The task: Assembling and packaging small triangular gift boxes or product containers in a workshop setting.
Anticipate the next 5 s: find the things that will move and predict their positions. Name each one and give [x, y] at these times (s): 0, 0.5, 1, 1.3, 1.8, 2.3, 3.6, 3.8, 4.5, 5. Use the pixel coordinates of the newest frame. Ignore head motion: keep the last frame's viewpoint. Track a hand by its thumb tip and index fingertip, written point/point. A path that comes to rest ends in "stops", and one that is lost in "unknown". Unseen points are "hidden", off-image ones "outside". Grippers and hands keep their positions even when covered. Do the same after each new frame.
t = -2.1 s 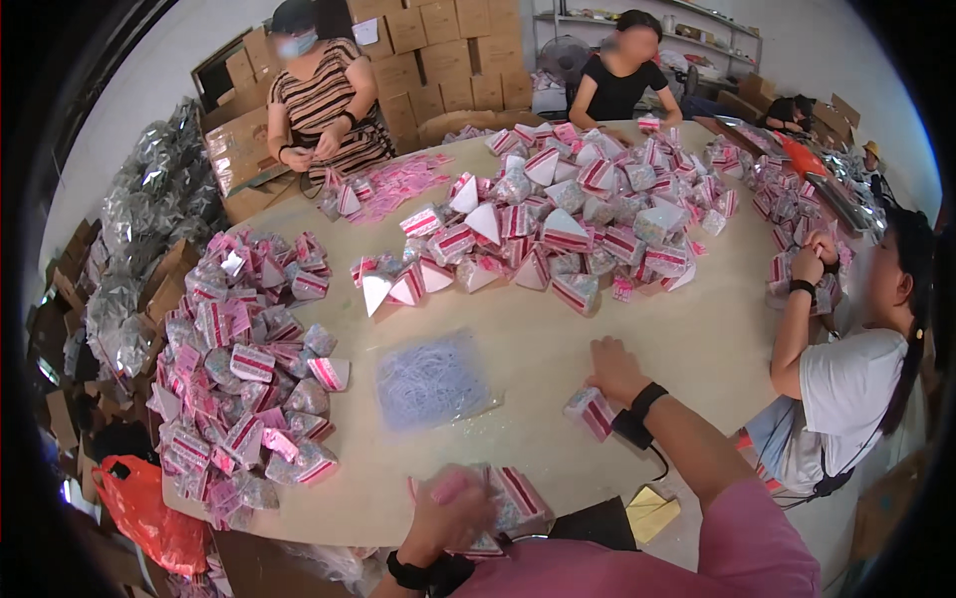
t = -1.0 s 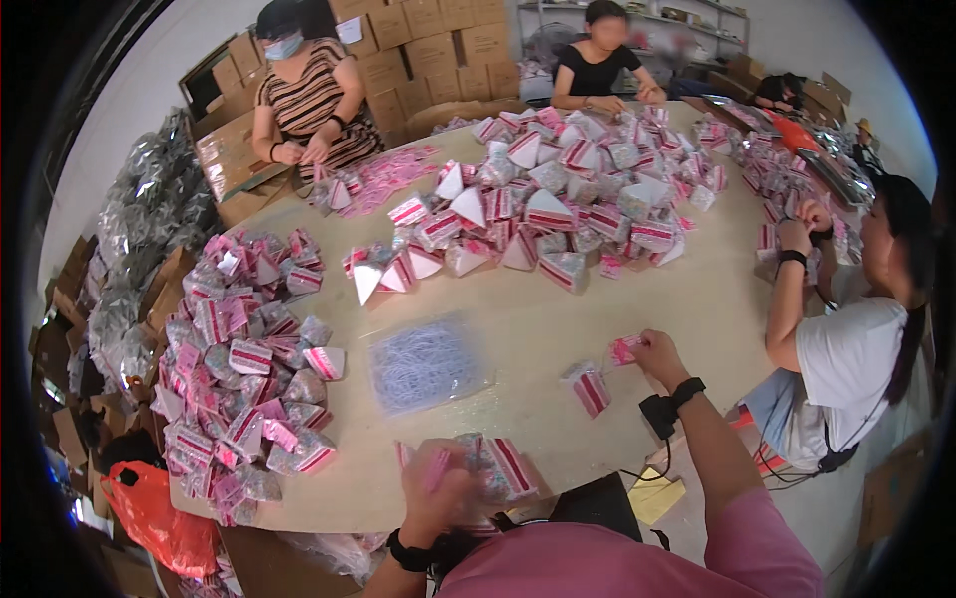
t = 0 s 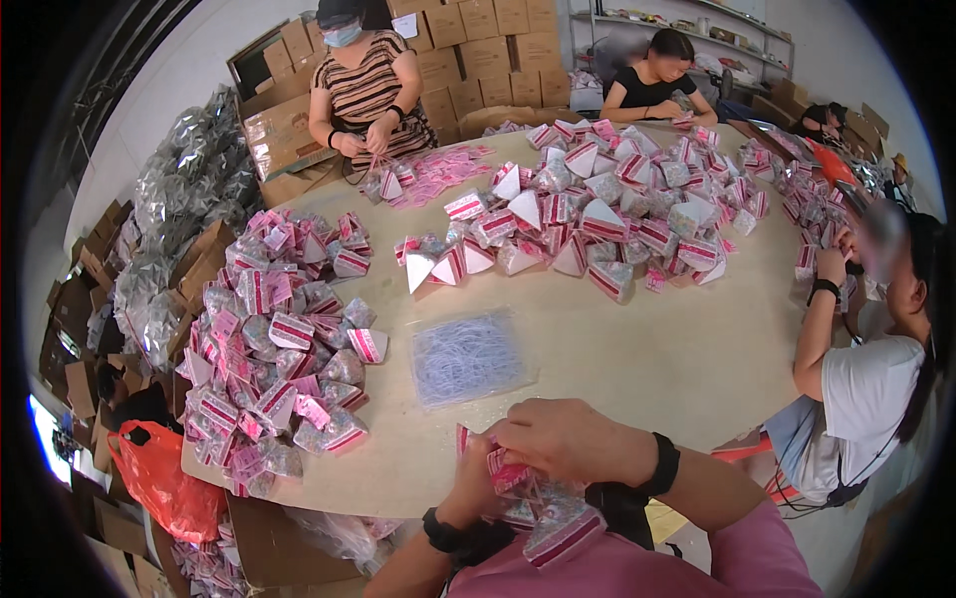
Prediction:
bunch of pink-tagged cake-slice packets: [520, 486] [521, 467] [529, 468] [530, 472] [532, 474] [529, 477] [515, 473] [516, 476] [513, 488] [520, 494]
wrapped cake-slice packet with pink tag: [563, 535] [565, 509] [570, 497] [561, 499] [560, 503] [557, 506] hidden hidden hidden hidden
wrapped cake-slice packet with pink tag: [609, 280] [609, 280] [608, 277] [605, 340] [613, 382] [569, 410] [561, 522] [563, 525] hidden hidden
left hand: [522, 456]/[523, 433] [536, 462]/[536, 448] [526, 451]/[527, 448] [513, 446]/[515, 450] [491, 434]/[515, 453] [481, 433]/[505, 447] [507, 439]/[526, 416] [525, 459]/[531, 427] [539, 476]/[542, 455] [541, 474]/[546, 457]
right hand: [517, 458]/[508, 442] [516, 433]/[513, 413] [613, 296]/[622, 264] [610, 362]/[621, 331] [616, 361]/[621, 349] [610, 360]/[615, 347] [515, 442]/[511, 424] [515, 442]/[514, 420] [523, 484]/[495, 428] [526, 487]/[494, 436]

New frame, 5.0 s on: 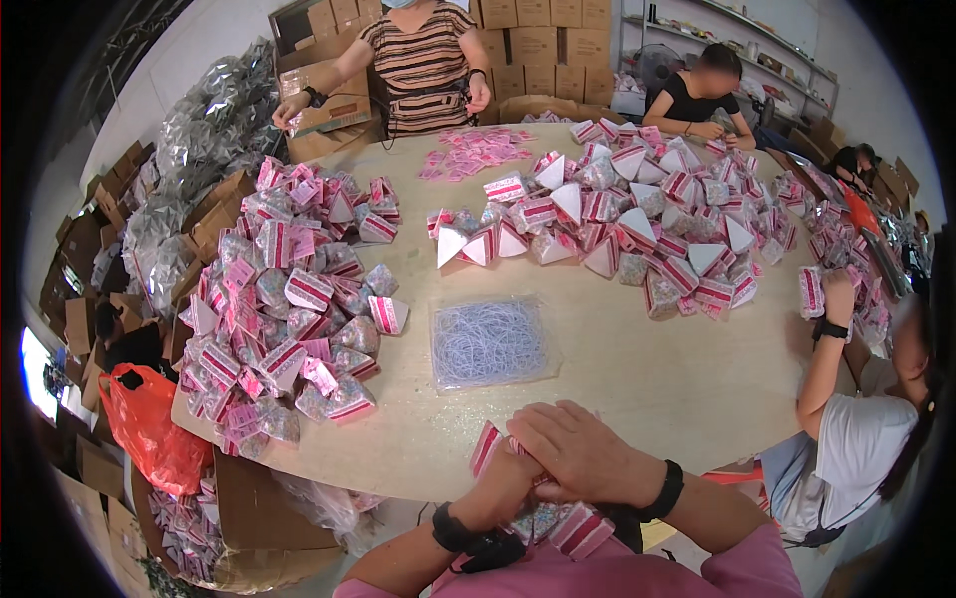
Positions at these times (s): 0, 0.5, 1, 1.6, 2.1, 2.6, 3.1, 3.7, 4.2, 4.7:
bunch of pink-tagged cake-slice packets: [535, 490] [538, 489] [532, 488] [532, 489] [522, 493] [502, 466] [494, 465] [495, 462] [524, 467] [590, 483]
thin white string: hidden hidden hidden hidden hidden hidden [514, 323] [515, 309] [578, 317] [635, 420]
left hand: [557, 472]/[564, 454] [556, 466]/[563, 455] [548, 455]/[550, 449] [546, 460]/[552, 444] [542, 482]/[545, 482] [504, 468]/[503, 461] [488, 462]/[495, 451] [494, 458]/[501, 455] [511, 453]/[520, 445] [579, 456]/[592, 447]
right hand: [541, 483]/[521, 428] [541, 478]/[514, 422] [537, 456]/[519, 428] [534, 481]/[516, 421] [522, 473]/[519, 459] [503, 453]/[504, 445] [517, 322]/[519, 324] [517, 311]/[525, 316] [581, 316]/[586, 322] [645, 421]/[644, 420]

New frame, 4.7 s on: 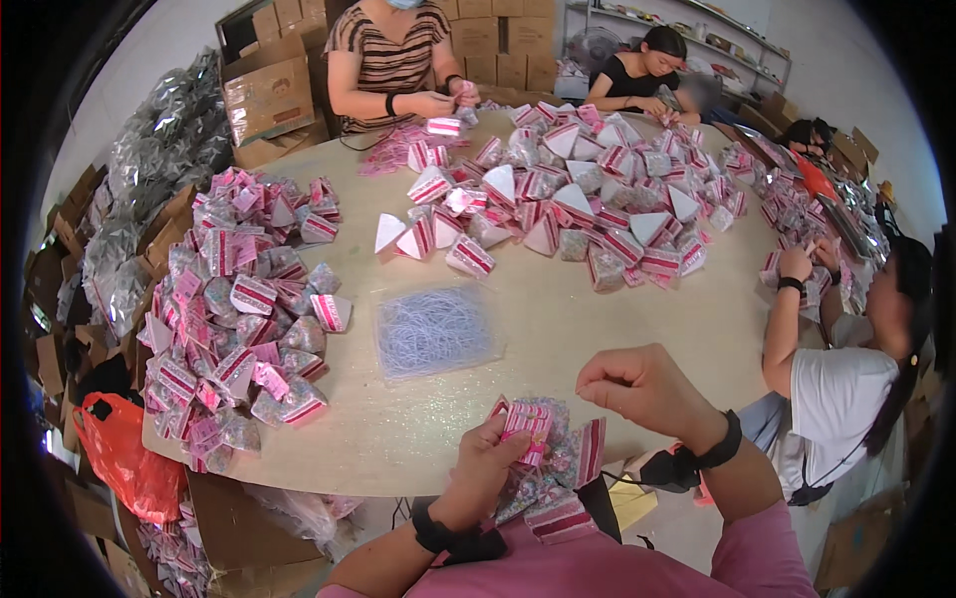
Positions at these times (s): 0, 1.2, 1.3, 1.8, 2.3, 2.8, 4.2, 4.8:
bunch of pink-tagged cake-slice packets: [544, 460] [544, 463] [544, 463] [542, 463] [533, 464] [527, 462] [490, 486] [492, 485]
thin white string: [577, 390] [571, 422] [570, 422] [565, 424] [548, 431] [533, 438] [482, 441] [489, 437]
left hand: [528, 434]/[542, 424] [537, 440]/[534, 406] [537, 440]/[534, 406] [538, 440]/[531, 403] [544, 446]/[537, 409] [538, 451]/[544, 436] [453, 469]/[455, 454] [455, 463]/[461, 447]
right hand: [587, 390]/[587, 390] [583, 437]/[579, 428] [582, 437]/[578, 429] [578, 435]/[578, 428] [568, 452]/[570, 445] [547, 464]/[556, 455] [503, 447]/[497, 442] [507, 442]/[499, 443]

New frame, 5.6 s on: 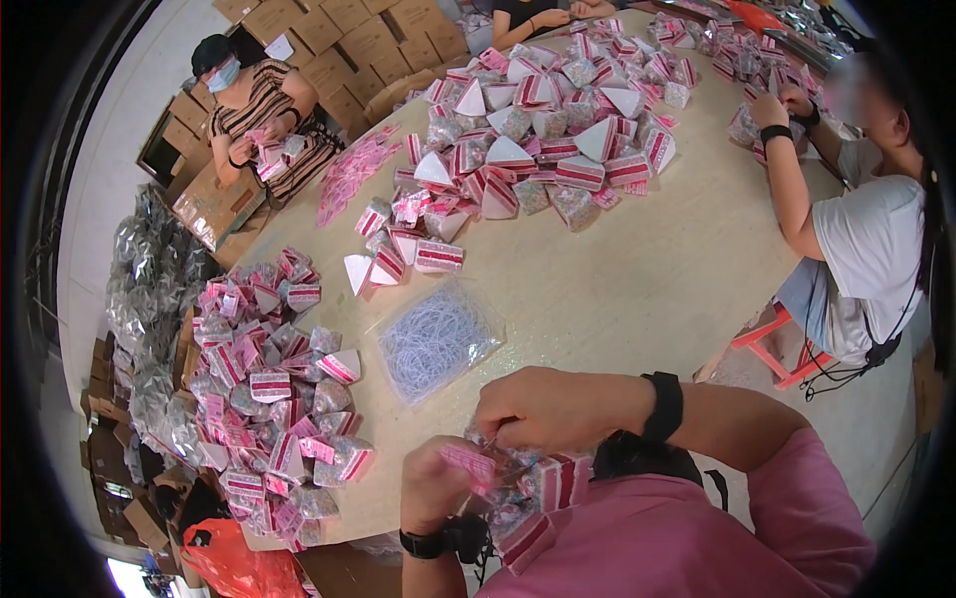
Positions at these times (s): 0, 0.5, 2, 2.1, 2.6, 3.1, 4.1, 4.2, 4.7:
bunch of pink-tagged cake-slice packets: [512, 484] [507, 468] [507, 472] [508, 472] [509, 471] [500, 462] [493, 459] stops
thin white string: [484, 441] [495, 439] [533, 448] [538, 449] [505, 456] [504, 444] [517, 423] [517, 424] [528, 420]
left hand: [471, 471]/[471, 452] [465, 460]/[470, 435] [454, 484]/[449, 467] [454, 484]/[449, 467] [464, 463]/[464, 439] [454, 456]/[457, 433] [445, 455]/[448, 435] stops
right hand: [505, 443]/[501, 438] [530, 454]/[517, 456] [566, 452]/[559, 449] [566, 457]/[559, 454] [538, 466]/[520, 473] [549, 454]/[540, 461] [558, 419]/[548, 426] [559, 419]/[548, 426] [570, 410]/[562, 417]

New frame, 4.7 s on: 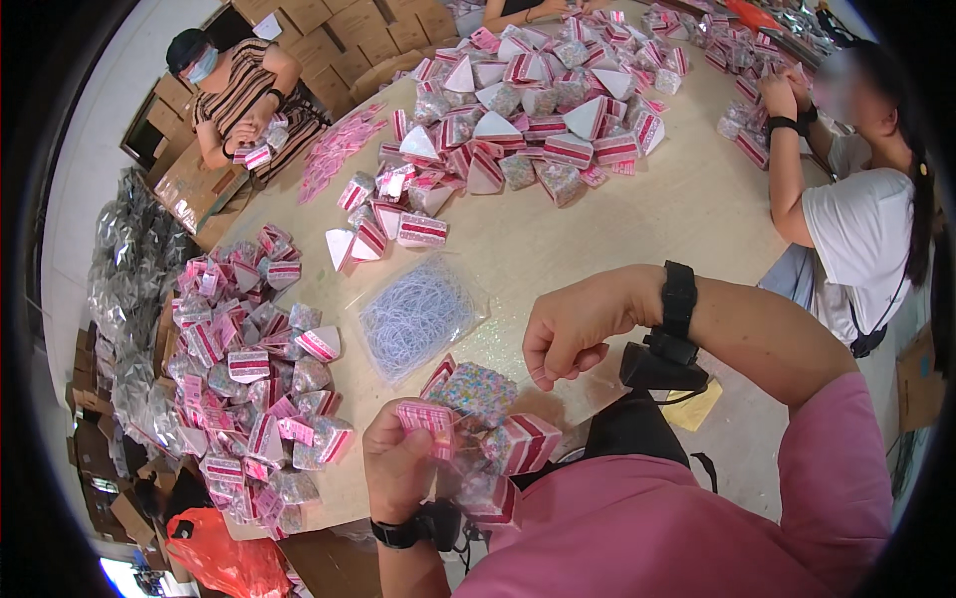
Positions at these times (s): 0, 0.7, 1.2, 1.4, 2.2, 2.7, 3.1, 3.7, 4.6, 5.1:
bunch of pink-tagged cake-slice packets: [478, 437] [489, 420] [526, 353] [517, 351] [528, 341] [525, 344] [523, 350] [522, 351] [521, 348] [510, 344]
thin white string: [517, 392] [535, 357] [544, 303] [512, 303] [533, 305] [512, 315] [512, 319] [517, 316] [525, 328] [536, 324]
left hand: [424, 433]/[427, 407] [456, 406]/[459, 387] [501, 341]/[500, 312] [500, 312]/[494, 279] [497, 317]/[500, 323] [487, 328]/[487, 331] [495, 327]/[501, 333] [504, 327]/[507, 331] [505, 328]/[507, 329] [536, 334]/[534, 329]
right hand: [561, 382]/[552, 390] [564, 344]/[567, 351] [560, 284]/[567, 297] [527, 285]/[536, 295] [574, 283]/[561, 284] [540, 319]/[526, 291] [532, 310]/[530, 305] [532, 308]/[532, 308] [544, 317]/[544, 327] [547, 322]/[548, 327]

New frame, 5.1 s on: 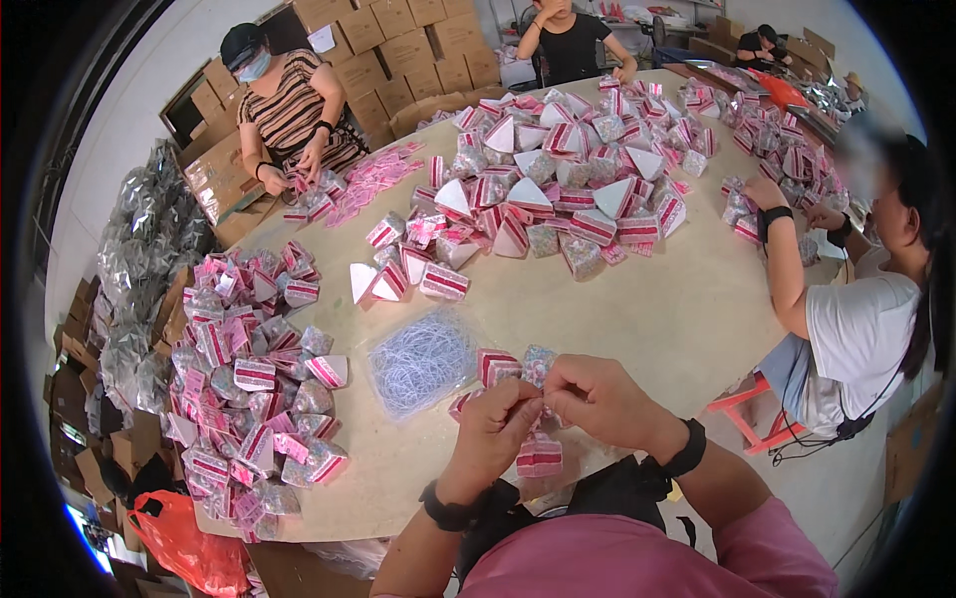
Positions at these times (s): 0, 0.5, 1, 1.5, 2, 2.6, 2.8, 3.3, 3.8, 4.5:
thin white string: [542, 395] [540, 391] [529, 390] [526, 385] [505, 439] [515, 402] [500, 406] [495, 400] [489, 400] [509, 383]
left hand: [541, 403]/[540, 398] [533, 398]/[535, 397] [524, 397]/[527, 399] [522, 394]/[523, 393] [486, 391]/[514, 395] [502, 407]/[506, 402] [502, 403]/[504, 406] [490, 398]/[490, 402] [482, 398]/[482, 405] [493, 379]/[497, 382]
right hand: [553, 395]/[553, 399] [547, 405]/[543, 378] [535, 388]/[546, 388] [534, 388]/[537, 388] [531, 484]/[528, 480] [528, 401]/[532, 400] [514, 388]/[516, 385] [505, 402]/[506, 401] [502, 397]/[498, 398] [521, 382]/[520, 384]

